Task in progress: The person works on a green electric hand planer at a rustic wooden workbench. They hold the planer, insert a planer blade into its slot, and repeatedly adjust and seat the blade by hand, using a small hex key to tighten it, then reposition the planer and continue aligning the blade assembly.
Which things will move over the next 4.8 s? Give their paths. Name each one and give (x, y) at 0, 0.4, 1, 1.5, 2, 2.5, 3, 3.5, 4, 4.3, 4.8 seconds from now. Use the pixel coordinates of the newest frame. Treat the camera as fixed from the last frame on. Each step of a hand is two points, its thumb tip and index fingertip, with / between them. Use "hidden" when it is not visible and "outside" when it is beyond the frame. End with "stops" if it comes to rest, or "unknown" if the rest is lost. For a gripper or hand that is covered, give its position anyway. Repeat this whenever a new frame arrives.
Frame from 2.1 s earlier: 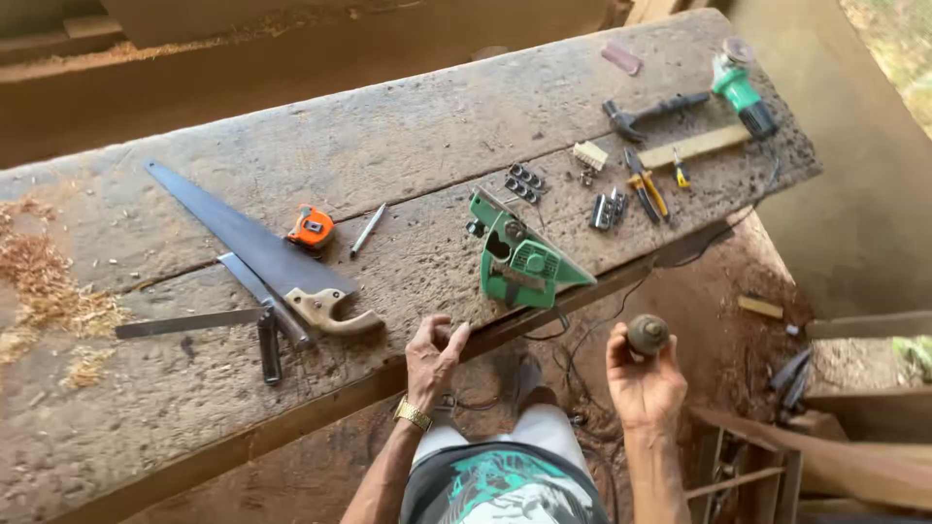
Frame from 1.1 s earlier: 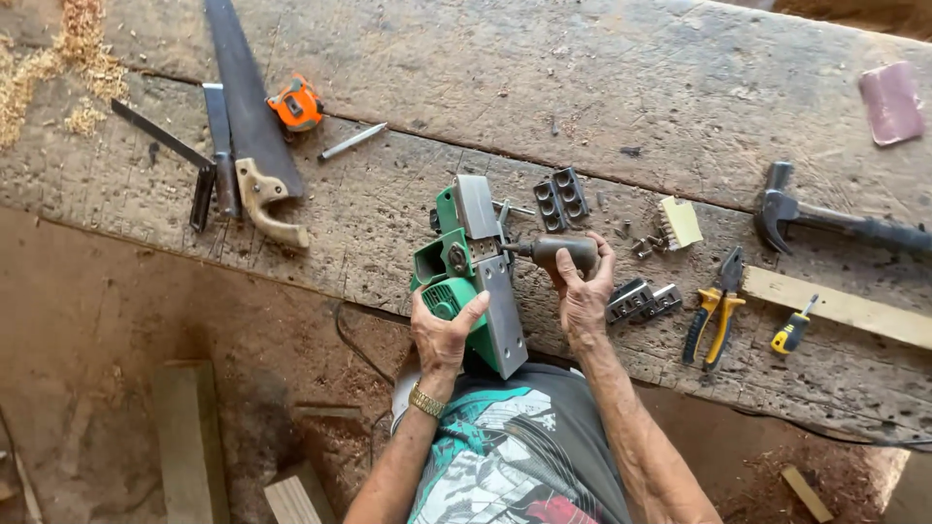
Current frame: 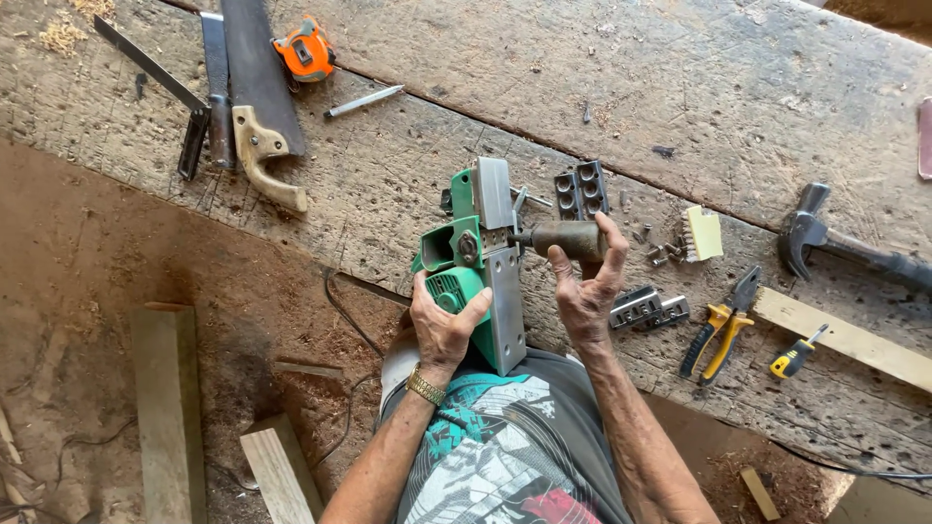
green electric hand planer: (478, 268) (478, 271) (479, 271) (461, 280) (409, 306) (423, 317) (429, 319) (428, 322) stops
dark oil bottle with nozzle: (565, 240) (571, 241) (565, 239) (576, 244) (446, 311) (447, 341) (427, 337) (417, 337) (437, 331) (450, 332) (429, 336)
left hand: (495, 292)/(453, 269) (493, 291)/(446, 266) (501, 284)/(439, 273) (464, 307)/(436, 294) (400, 345)/(393, 318) (411, 367)/(409, 330) (421, 366)/(410, 326) (419, 369)/(407, 324) stops
right hand: (548, 246)/(598, 216) (566, 244)/(610, 218) (553, 243)/(602, 213) (608, 243)/(600, 233) (444, 324)/(475, 279) (422, 378)/(464, 332) (394, 365)/(441, 318) (374, 360)/(418, 311) (403, 349)/(443, 304) (418, 346)/(458, 304) (392, 355)/(432, 308)

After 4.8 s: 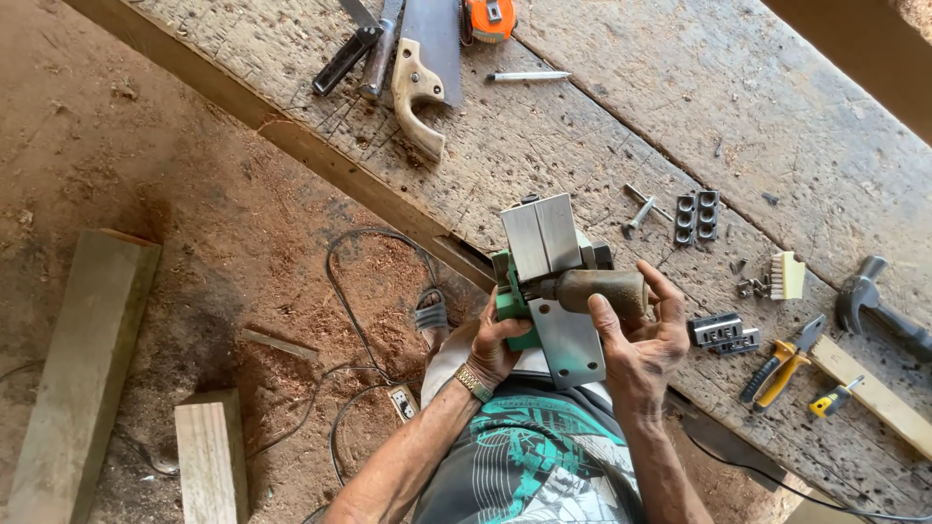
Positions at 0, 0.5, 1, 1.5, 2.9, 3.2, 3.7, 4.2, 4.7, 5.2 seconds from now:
green electric hand planer: (550, 290) (551, 281) (530, 251) (558, 258) (553, 259) (567, 264) (587, 271) (577, 272) (592, 264) (601, 262)
dark oil bottle with nozzle: (594, 291) (610, 290) (720, 283) (753, 146) (743, 113) stops
planer blade with holder: (715, 329) (715, 329) (715, 329) hidden (710, 320) (717, 322) (708, 330) (732, 333) (615, 272) (615, 260)
left hand: (531, 330)/(517, 283) (531, 321)/(517, 278) (499, 290)/(500, 265) (542, 296)/(537, 274) (543, 314)/(526, 264) (554, 317)/(534, 273) (581, 330)/(552, 275) (570, 333)/(549, 277) (597, 328)/(569, 276) (603, 328)/(574, 269)
right hand: (595, 296)/(647, 260) (638, 290)/(645, 265) (736, 285)/(693, 267) (736, 172)/(724, 133) (700, 332)/(720, 329) (706, 336)/(726, 333) (691, 343)/(718, 338) (716, 347)/(746, 336) (614, 289)/(640, 267) (601, 277)/(636, 263)

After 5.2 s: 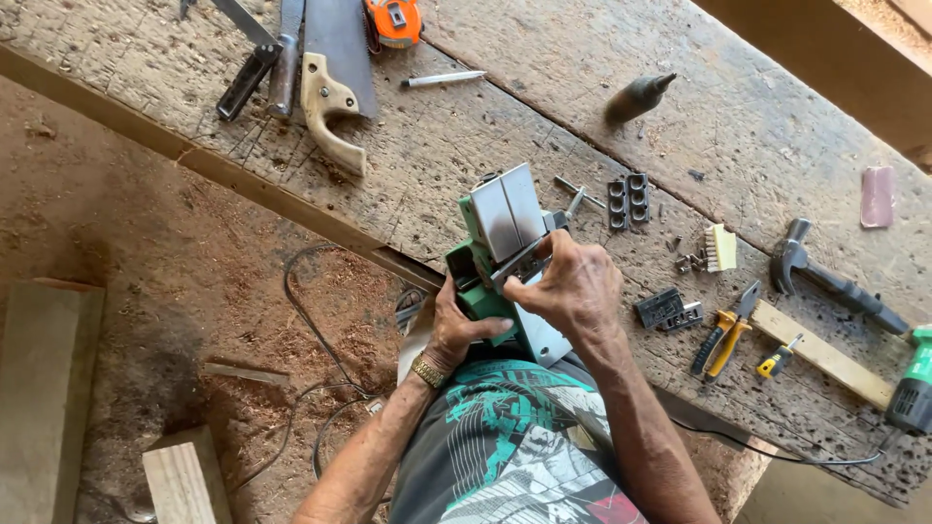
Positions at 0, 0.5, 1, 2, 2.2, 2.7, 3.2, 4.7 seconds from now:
green electric hand planer: (511, 263) (514, 265) (529, 276) (585, 285) (584, 284) (582, 283) (573, 290) (580, 285)
planer blade with holder: (521, 261) (527, 261) (537, 261) (591, 269) (588, 269) (586, 271) (575, 280) (583, 272)
left hand: (518, 329)/(488, 273) (516, 329)/(487, 272) (522, 326)/(501, 278) (610, 275)/(571, 237) (604, 275)/(568, 241) (605, 276)/(564, 243) (590, 283)/(546, 252) (578, 273)/(562, 241)
right hand: (511, 279)/(544, 261) (510, 262)/(548, 249) (538, 265)/(575, 242) (624, 276)/(619, 246) (631, 275)/(620, 241) (623, 270)/(611, 244) (585, 282)/(602, 261) (674, 270)/(679, 266)

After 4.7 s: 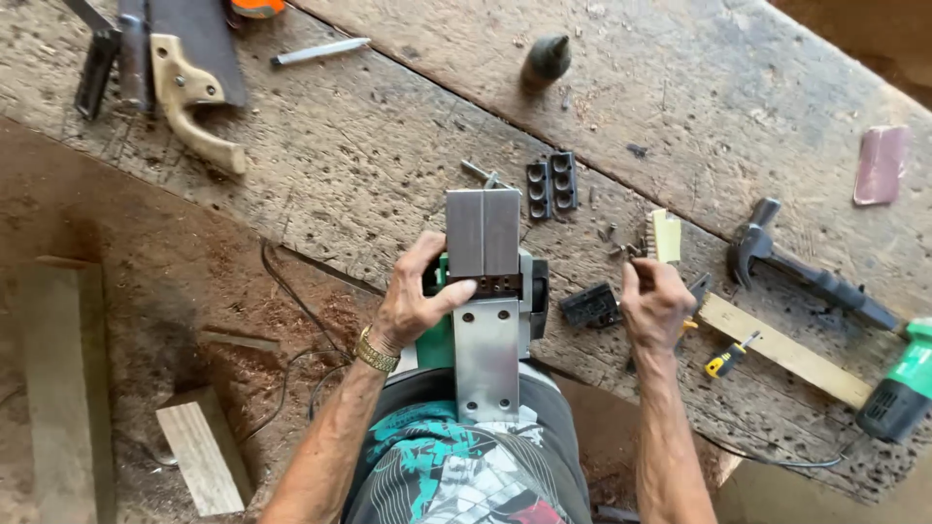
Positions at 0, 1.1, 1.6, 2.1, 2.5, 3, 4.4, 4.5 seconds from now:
green electric hand planer: (485, 300) (470, 296) (475, 283) (475, 281) (472, 283) (482, 276) (486, 298) (488, 299)
planer blade with holder: (489, 285) (470, 280) (474, 266) (474, 264) (472, 266) (484, 259) (493, 285) (494, 285)
three-hole blade clamp plate: (564, 182) (574, 182) (706, 165) (719, 128) (712, 141) (783, 192) (461, 371) (464, 370)
left hand: (480, 288)/(468, 249) (466, 290)/(450, 249) (474, 279)/(456, 231) (473, 275)/(454, 225) (466, 280)/(450, 230) (482, 273)/(469, 227) (491, 298)/(476, 249) (491, 299)/(475, 253)
right hand: (628, 265)/(634, 261) (581, 202)/(560, 147) (746, 174)/(680, 139) (678, 151)/(709, 130) (673, 156)/(706, 135) (824, 207)/(773, 159) (456, 354)/(524, 312) (455, 354)/(522, 313)

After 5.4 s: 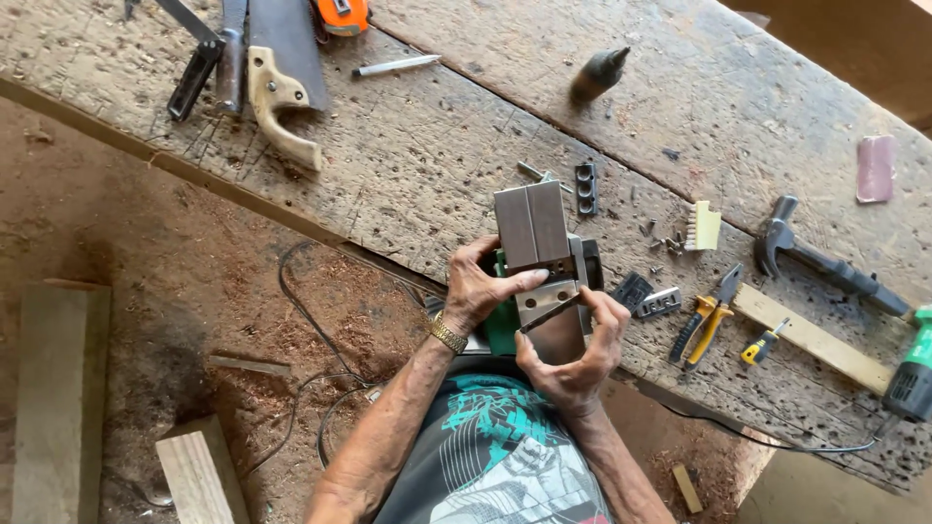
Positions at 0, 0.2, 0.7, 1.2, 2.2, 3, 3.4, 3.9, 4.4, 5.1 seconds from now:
three-hole blade clamp plate: (550, 313) (548, 312) (548, 314) (556, 295) (542, 272) stops
small metal bolt: hidden hidden hidden hidden hidden (668, 259) (568, 266) (563, 268) (554, 269) hidden
left hand: (542, 278)/(519, 240) (544, 276)/(520, 240) (543, 277)/(520, 241) (487, 240)/(524, 243) (544, 283)/(521, 239) (552, 276)/(524, 237) stops
right hand: (511, 328)/(584, 286) (510, 328)/(584, 286) (509, 327)/(583, 287) (526, 303)/(608, 268) (659, 284)/(684, 272) (668, 265)/(671, 263) (579, 272)/(578, 265) (576, 265)/(569, 267) (575, 272)/(555, 273) (553, 278)/(587, 269)

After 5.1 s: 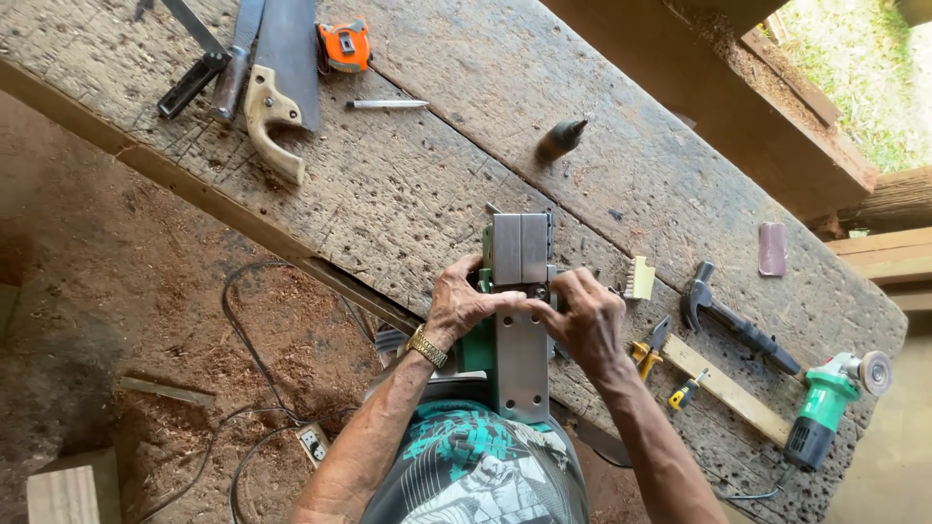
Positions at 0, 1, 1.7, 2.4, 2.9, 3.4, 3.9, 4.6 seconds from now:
right hand: (525, 300)/(554, 293) (530, 291)/(552, 301) (528, 288)/(555, 302) (535, 289)/(548, 290) (538, 284)/(553, 296) (538, 287)/(547, 294) (538, 296)/(550, 295) (538, 295)/(540, 289)

